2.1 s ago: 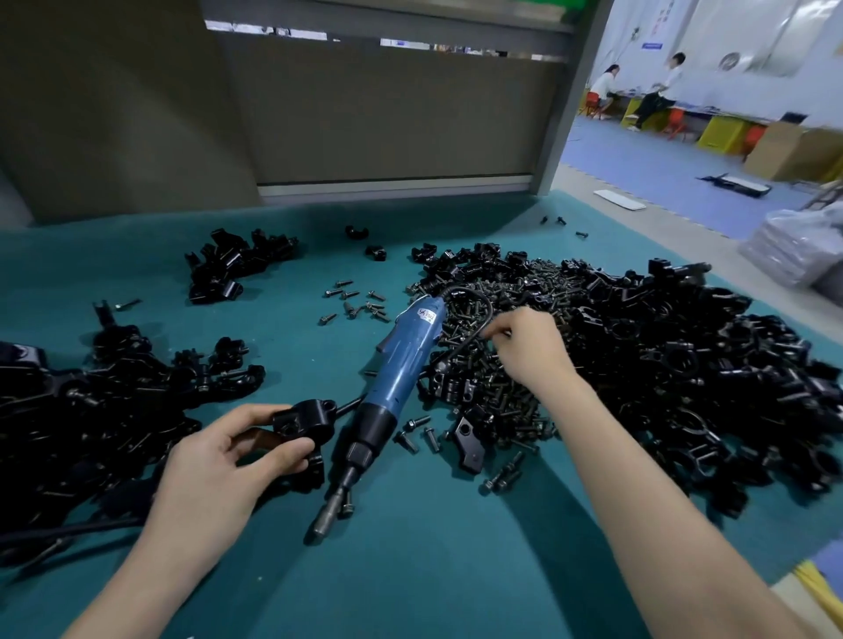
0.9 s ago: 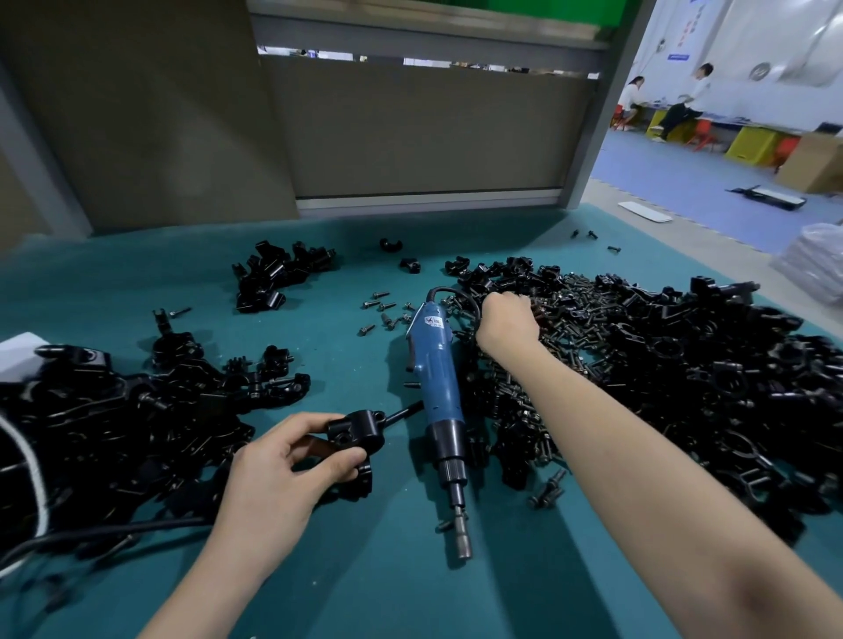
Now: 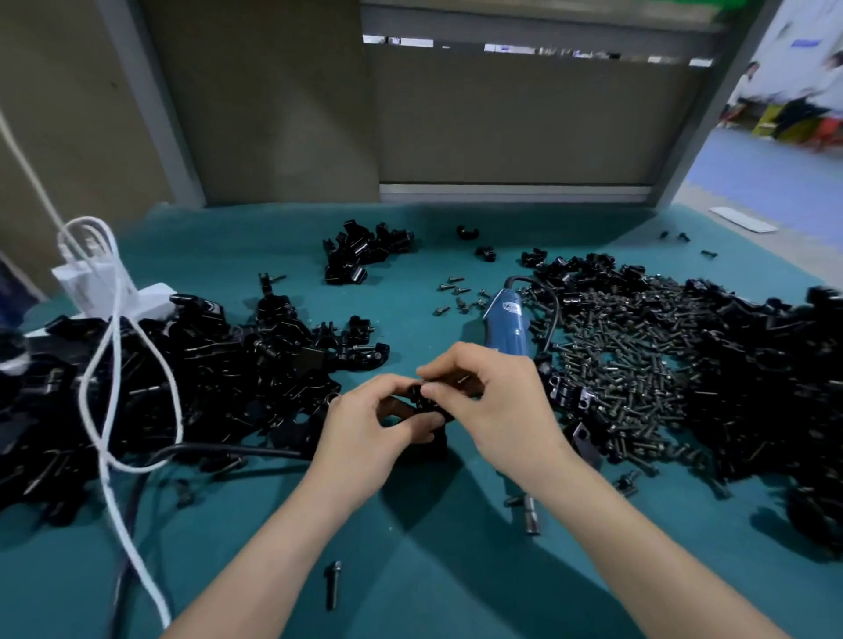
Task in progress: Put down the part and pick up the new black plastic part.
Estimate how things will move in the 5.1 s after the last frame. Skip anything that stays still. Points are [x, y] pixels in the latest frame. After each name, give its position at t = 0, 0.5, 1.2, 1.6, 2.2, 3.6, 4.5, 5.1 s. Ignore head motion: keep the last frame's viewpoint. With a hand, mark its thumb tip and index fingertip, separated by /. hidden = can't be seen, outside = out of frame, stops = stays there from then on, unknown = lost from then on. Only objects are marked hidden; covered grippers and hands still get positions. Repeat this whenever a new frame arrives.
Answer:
black plastic clamp part: [424, 406] [421, 412] [425, 402] [435, 404] [426, 397] [438, 406] stops
dark metal screw: [416, 390] [419, 390] [422, 390] hidden hidden [428, 400] stops
dark metal screw: hidden hidden hidden hidden hidden [495, 368] [460, 376] [457, 382]
right hand: [422, 387]/[418, 379] [420, 389]/[422, 383] [426, 379]/[436, 378] [417, 390]/[427, 386] [411, 393]/[429, 385] [496, 368]/[490, 354] [463, 374]/[463, 372] [464, 378]/[455, 375]

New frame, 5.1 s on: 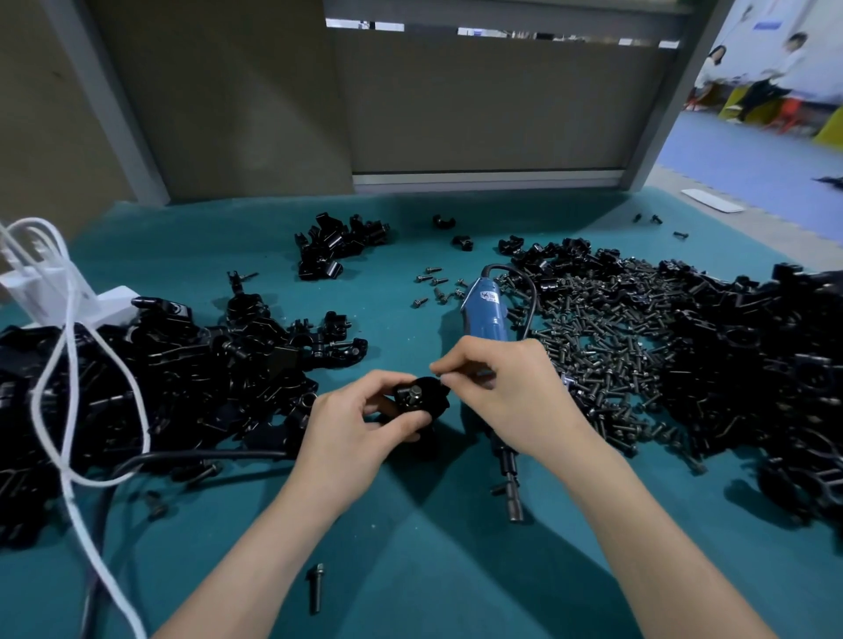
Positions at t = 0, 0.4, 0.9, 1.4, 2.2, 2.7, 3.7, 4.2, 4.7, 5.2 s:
dark metal screw: [411, 395] [416, 401] [408, 384] [410, 385] [409, 379] [413, 380] [408, 397] [404, 389] [407, 374] [407, 380]
dark metal screw: [436, 374] [441, 378] [448, 384] [451, 382] [449, 377] [453, 376] [450, 375] [448, 374] [454, 363] [447, 367]
left hand: [424, 419]/[422, 386] [431, 422]/[430, 387] [422, 408]/[429, 372] [431, 418]/[435, 378] [430, 416]/[430, 377] [430, 414]/[430, 359] [426, 416]/[426, 381] [428, 406]/[425, 374] [432, 406]/[439, 379] [439, 395]/[432, 360]
right hand: [443, 371]/[433, 367] [436, 375]/[449, 392] [441, 373]/[445, 388] [446, 366]/[451, 381] [448, 365]/[444, 377] [454, 366]/[447, 376] [439, 381]/[432, 379] [425, 396]/[427, 366] [440, 389]/[444, 374] [437, 397]/[434, 369]

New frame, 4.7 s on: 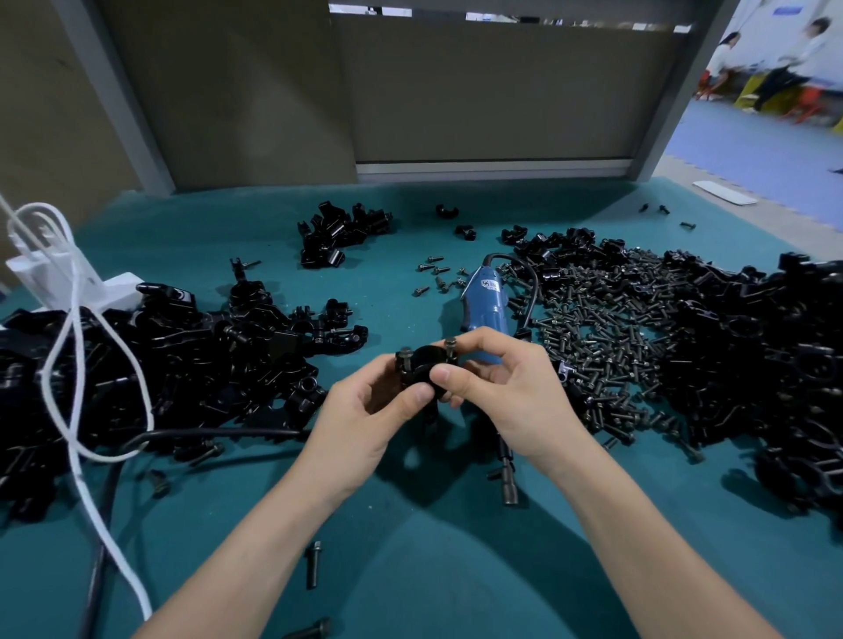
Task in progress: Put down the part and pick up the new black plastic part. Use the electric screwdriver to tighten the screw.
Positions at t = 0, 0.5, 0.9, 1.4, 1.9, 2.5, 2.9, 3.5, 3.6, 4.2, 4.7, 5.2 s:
black plastic clamp part: [424, 370] [418, 368] [426, 394] [419, 385] [389, 381] [385, 383] [388, 386] [392, 387] [392, 387] [394, 388] [388, 387] [381, 391]
blue electric screwdriver: [486, 314] [486, 314] [491, 359] [535, 279] [539, 249] [551, 224] [555, 216] [554, 214] [553, 213] [554, 217] [550, 221] [536, 218]
dark metal screw: [404, 358] [403, 364] [416, 385] [409, 375] [387, 370] hidden hidden hidden hidden hidden hidden hidden
dark metal screw: [450, 348] [444, 352] [451, 375] [445, 371] [415, 364] hidden hidden hidden hidden hidden hidden hidden
left hand: [429, 390]/[436, 364] [435, 379]/[428, 344] [439, 406]/[432, 380] [424, 398]/[424, 372] [412, 382]/[405, 368] [409, 383]/[397, 362] [413, 386]/[400, 361] [417, 391]/[401, 365] [416, 391]/[402, 367] [417, 391]/[414, 367] [420, 382]/[408, 379] [416, 384]/[392, 387]
right hand: [436, 374]/[441, 360] [434, 381]/[432, 354] [499, 319]/[508, 313] [514, 234]/[504, 254] [545, 188]/[535, 187] [546, 169]/[555, 174] [544, 165]/[556, 163] [540, 167]/[550, 157] [540, 166]/[550, 156] [548, 165]/[557, 156] [550, 163]/[558, 154] [531, 162]/[540, 156]

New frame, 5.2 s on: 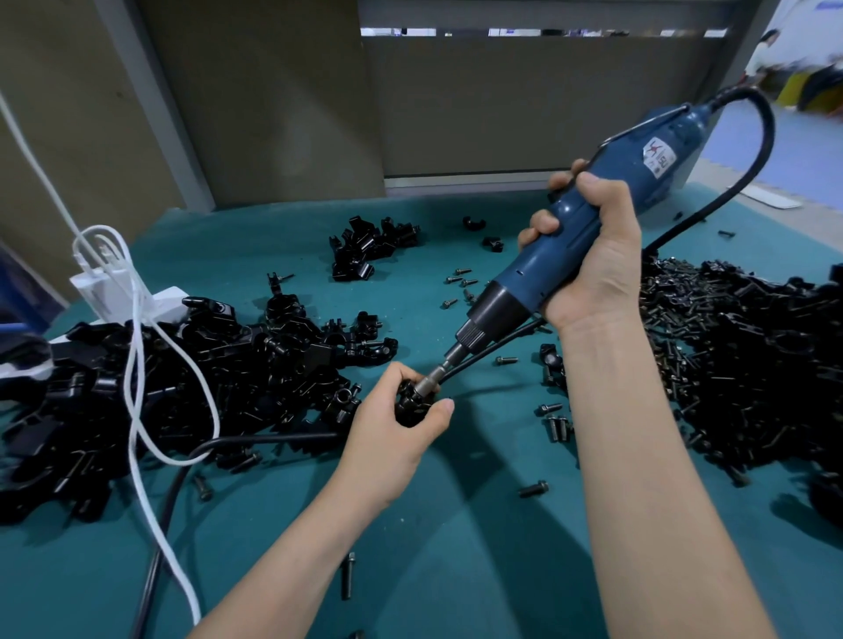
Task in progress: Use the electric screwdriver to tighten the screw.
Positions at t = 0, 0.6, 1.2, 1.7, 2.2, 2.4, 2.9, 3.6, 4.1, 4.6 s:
black plastic clamp part: [412, 404] [407, 404] [406, 404] [435, 482] [407, 427] [416, 408] [413, 396] [411, 405] [420, 414] [418, 415]
blue electric screwdriver: [569, 235] [556, 235] [551, 231] [595, 236] [606, 248] [592, 253] [597, 253] [582, 245] [572, 251] [567, 252]
left hand: [447, 398]/[423, 401] [439, 397]/[417, 401] [437, 400]/[421, 401] [474, 461]/[471, 467] [428, 387]/[432, 406] [430, 388]/[442, 400] [434, 394]/[443, 389] [444, 400]/[429, 391] [433, 381]/[420, 399] [420, 373]/[420, 398]
right hand: [563, 180]/[573, 174] [545, 184]/[560, 175] [543, 186]/[550, 174] [601, 184]/[572, 152] [615, 186]/[615, 181] [602, 190]/[604, 194] [606, 187]/[608, 198] [574, 188]/[583, 195] [564, 196]/[574, 202] [558, 199]/[567, 204]

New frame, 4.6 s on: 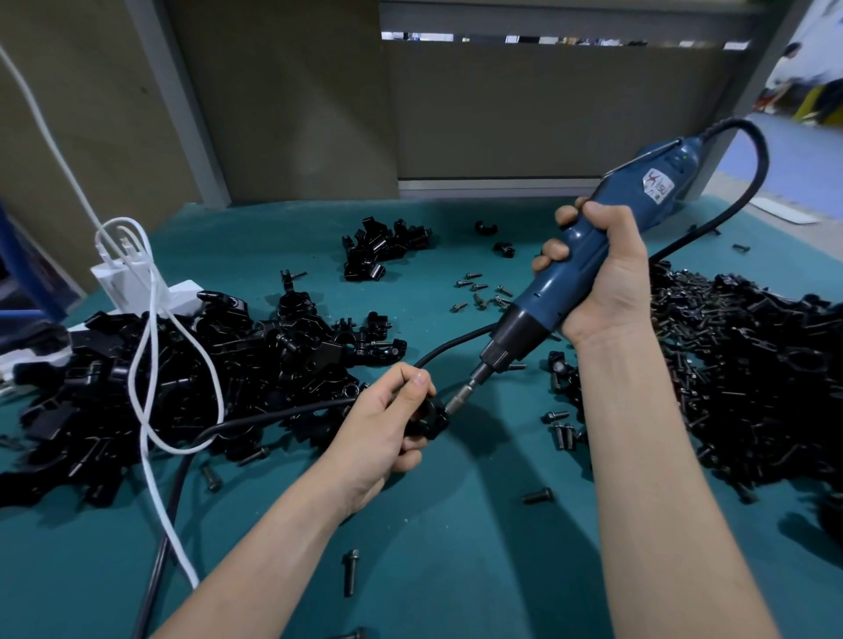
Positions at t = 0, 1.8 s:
black plastic clamp part: [425, 416] [401, 437]
blue electric screwdriver: [581, 261] [626, 289]
left hand: [429, 375]/[428, 400] [442, 410]/[456, 409]
right hand: [573, 207]/[582, 213] [706, 203]/[634, 227]

